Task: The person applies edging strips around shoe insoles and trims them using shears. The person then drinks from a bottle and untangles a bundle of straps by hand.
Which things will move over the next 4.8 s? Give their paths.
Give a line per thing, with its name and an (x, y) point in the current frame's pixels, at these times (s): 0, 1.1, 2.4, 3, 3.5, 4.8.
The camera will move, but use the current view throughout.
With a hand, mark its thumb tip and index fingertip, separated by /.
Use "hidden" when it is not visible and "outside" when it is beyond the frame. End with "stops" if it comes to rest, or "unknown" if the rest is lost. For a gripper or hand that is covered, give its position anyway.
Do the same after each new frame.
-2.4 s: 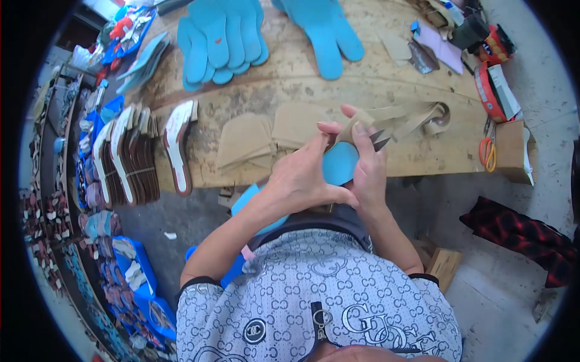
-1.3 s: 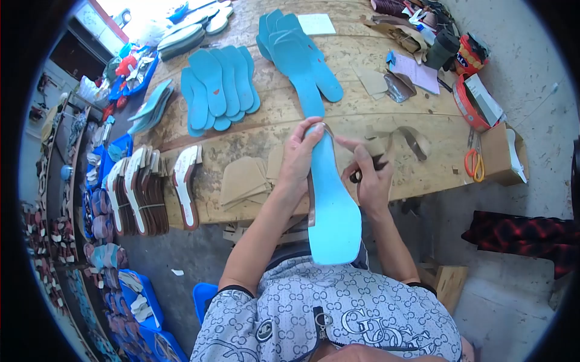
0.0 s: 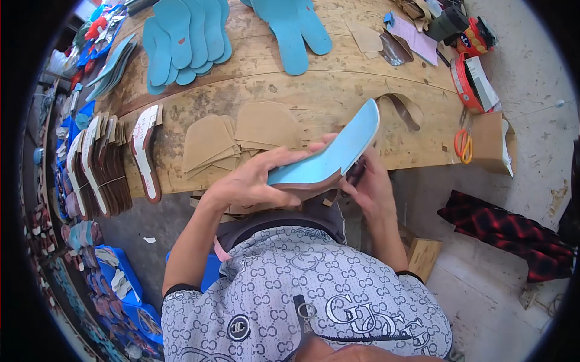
blue and white insole: (331, 158) (337, 142) (312, 202) (272, 212) (197, 160) (124, 219)
small black thread snips: (356, 170) (370, 149) hidden (318, 159) (247, 146) (207, 154)
long brown edging strip: (397, 104) (388, 101) (384, 108) stops
left hand: (298, 207)/(310, 158) (315, 202)/(321, 160) (294, 182)/(303, 191) (267, 188)/(276, 174) (174, 120)/(194, 122) (125, 216)/(144, 187)
right hand: (356, 139)/(328, 137) (374, 127)/(355, 135) (336, 166)/(327, 164) (290, 166)/(281, 166) (226, 143)/(230, 151) (205, 155)/(203, 147)

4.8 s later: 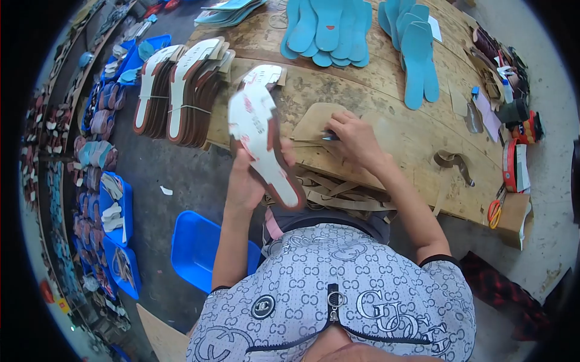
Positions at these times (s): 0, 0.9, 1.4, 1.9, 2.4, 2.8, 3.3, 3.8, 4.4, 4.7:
blue and white insole: (261, 149) (312, 145) (359, 177) (363, 177) (360, 179) (342, 159) (250, 84) (245, 88) stops
blue and white insole: (416, 65) (416, 65) (416, 65) (416, 65) (416, 65) (416, 65) (416, 65) (416, 65) (414, 65) (431, 68)
small black thread snips: (332, 136) (402, 161) (403, 166) (405, 170) (404, 171) (398, 171) (478, 189) (488, 187) (485, 189) (483, 190)
long brown edging strip: (454, 163) (454, 163) (454, 163) (454, 163) (454, 163) (454, 163) (454, 163) (465, 165) (475, 168) (477, 172)
tan toe cover piece: hidden (365, 143) (359, 153) (361, 153) (357, 156) (357, 151) hidden hidden hidden hidden
left hand: (241, 148)/(275, 131) (284, 137)/(324, 141) (352, 192)/(359, 185) (354, 191)/(362, 186) (355, 186)/(355, 181) (337, 192)/(313, 162) (249, 112)/(225, 95) (426, 52)/(416, 25) (418, 47)/(417, 27) (441, 41)/(428, 31)
right hand: (329, 136)/(331, 128) (396, 142)/(387, 138) (399, 152)/(386, 158) (402, 152)/(387, 160) (396, 157)/(387, 168) (397, 152)/(384, 158) (474, 178)/(468, 173) (485, 178)/(485, 180) (482, 174)/(479, 169) (479, 176)/(477, 172)

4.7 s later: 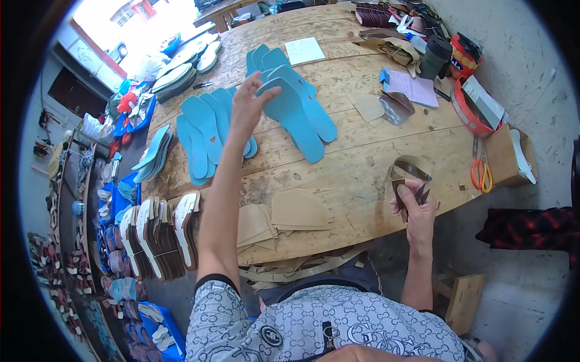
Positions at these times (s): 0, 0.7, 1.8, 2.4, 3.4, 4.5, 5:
blue and white insole: (293, 119) (298, 222) (353, 214) (293, 205) (339, 250) (330, 251) (336, 264)
small black thread snips: (420, 195) (344, 230) (388, 199) (451, 150) (363, 258) (382, 221) (383, 213)
long brown edging strip: (408, 176) (347, 232) hidden (373, 181) (385, 202) (392, 191) (379, 194)
left hand: (277, 88)/(264, 88) (263, 180)/(294, 184) (331, 195)/(316, 161) (299, 243)/(285, 225) (327, 292)/(326, 257) (341, 266)/(334, 231) (321, 270)/(323, 265)
right hand: (403, 186)/(401, 181) (323, 228)/(321, 226) (366, 194)/(364, 195) (440, 149)/(442, 143) (357, 237)/(351, 238) (374, 210)/(360, 222) (378, 203)/(363, 220)

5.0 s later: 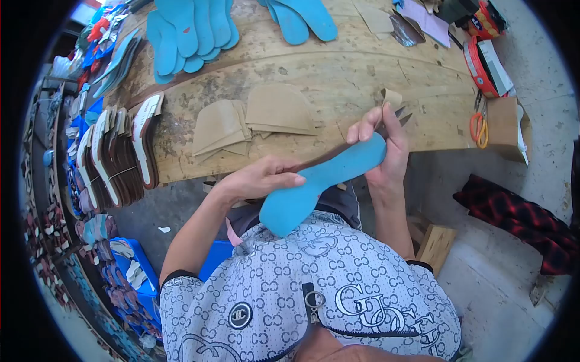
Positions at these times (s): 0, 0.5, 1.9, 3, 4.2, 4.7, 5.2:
blue and white insole: (322, 179) (285, 171) (354, 116) (382, 128) (371, 143) (336, 149) (329, 166)
small black thread snips: (397, 120) (389, 108) hidden (406, 143) hidden (371, 151) (376, 164)
long brown edging strip: (388, 101) (354, 111) (393, 100) hidden (391, 97) (390, 96) (385, 99)
left hand: (306, 183)/(306, 178) (326, 197)/(329, 149) (306, 77)/(314, 80) (369, 192)/(348, 134) (353, 208)/(372, 128) (316, 209)/(326, 127) (305, 216)/(339, 142)
right hand: (390, 108)/(371, 123) (376, 89)/(358, 95) (327, 159)/(368, 87) (390, 119)/(383, 106) (383, 105)/(376, 111) (367, 126)/(349, 133) (362, 138)/(344, 134)

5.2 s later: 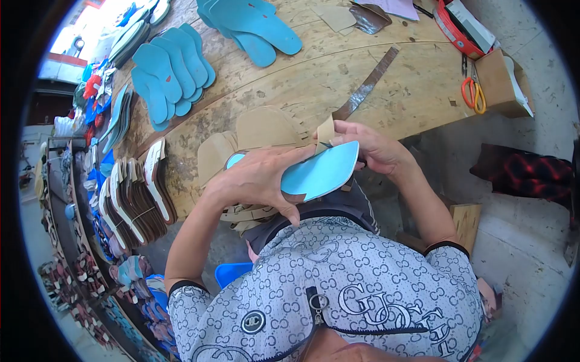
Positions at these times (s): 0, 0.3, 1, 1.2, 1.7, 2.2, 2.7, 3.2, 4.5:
blue and white insole: (310, 174) (308, 177) (305, 194) (300, 201) (281, 204) (266, 173) (249, 169) (294, 191) (263, 174)
small black thread snips: (355, 161) (365, 161) (334, 142) (318, 149) (297, 146) (291, 142) (286, 138) (297, 144) (282, 169)
long brown edging strip: (361, 93) (359, 91) (357, 72) stops
left hand: (297, 224)/(315, 148) (292, 227)/(314, 150) (286, 178)/(309, 191) (295, 219)/(307, 224) (276, 231)/(280, 183) (284, 200)/(253, 165) (274, 218)/(276, 179) (288, 234)/(282, 188) (291, 204)/(268, 167)
right hand: (334, 140)/(319, 140) (333, 140)/(324, 139) (305, 151)/(298, 150) (293, 161)/(292, 159) (272, 163)/(272, 159) (251, 154)/(259, 122) (263, 147)/(264, 149) (283, 154)/(283, 160) (257, 193)/(262, 155)

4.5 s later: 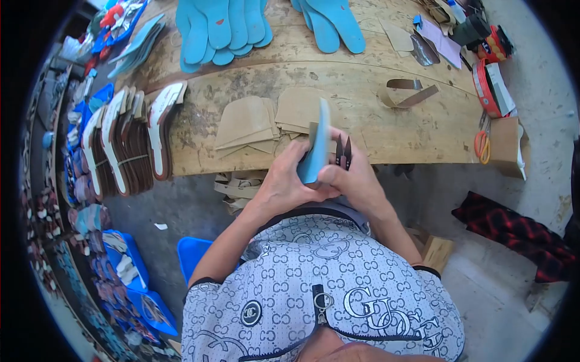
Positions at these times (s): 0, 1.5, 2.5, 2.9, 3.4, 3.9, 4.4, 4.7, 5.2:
blue and white insole: (315, 154) (321, 197) (229, 117) (225, 142) (190, 178) (212, 183) (243, 172) (221, 167) (275, 186)
small black thread snips: (343, 155) (364, 157) hidden hidden hidden hidden hidden (316, 149) (324, 151)
tan toe cover piece: (244, 120) (244, 120) (244, 120) (244, 120) (244, 120) (237, 118) (262, 159) (273, 152) (284, 151)
left hand: (333, 192)/(317, 149) (316, 194)/(322, 185) (222, 112)/(236, 101) (199, 125)/(228, 123) (162, 176)/(196, 144) (216, 186)/(227, 168) (249, 175)/(260, 158) (213, 170)/(234, 149) (268, 206)/(284, 185)
right hand: (317, 171)/(318, 135) (338, 163)/(329, 167) (270, 168)/(273, 160) (237, 145)/(242, 152) (245, 181)/(247, 189) (244, 124)/(248, 119) (292, 128)/(294, 131) (302, 131)/(291, 133) (305, 139)/(300, 152)

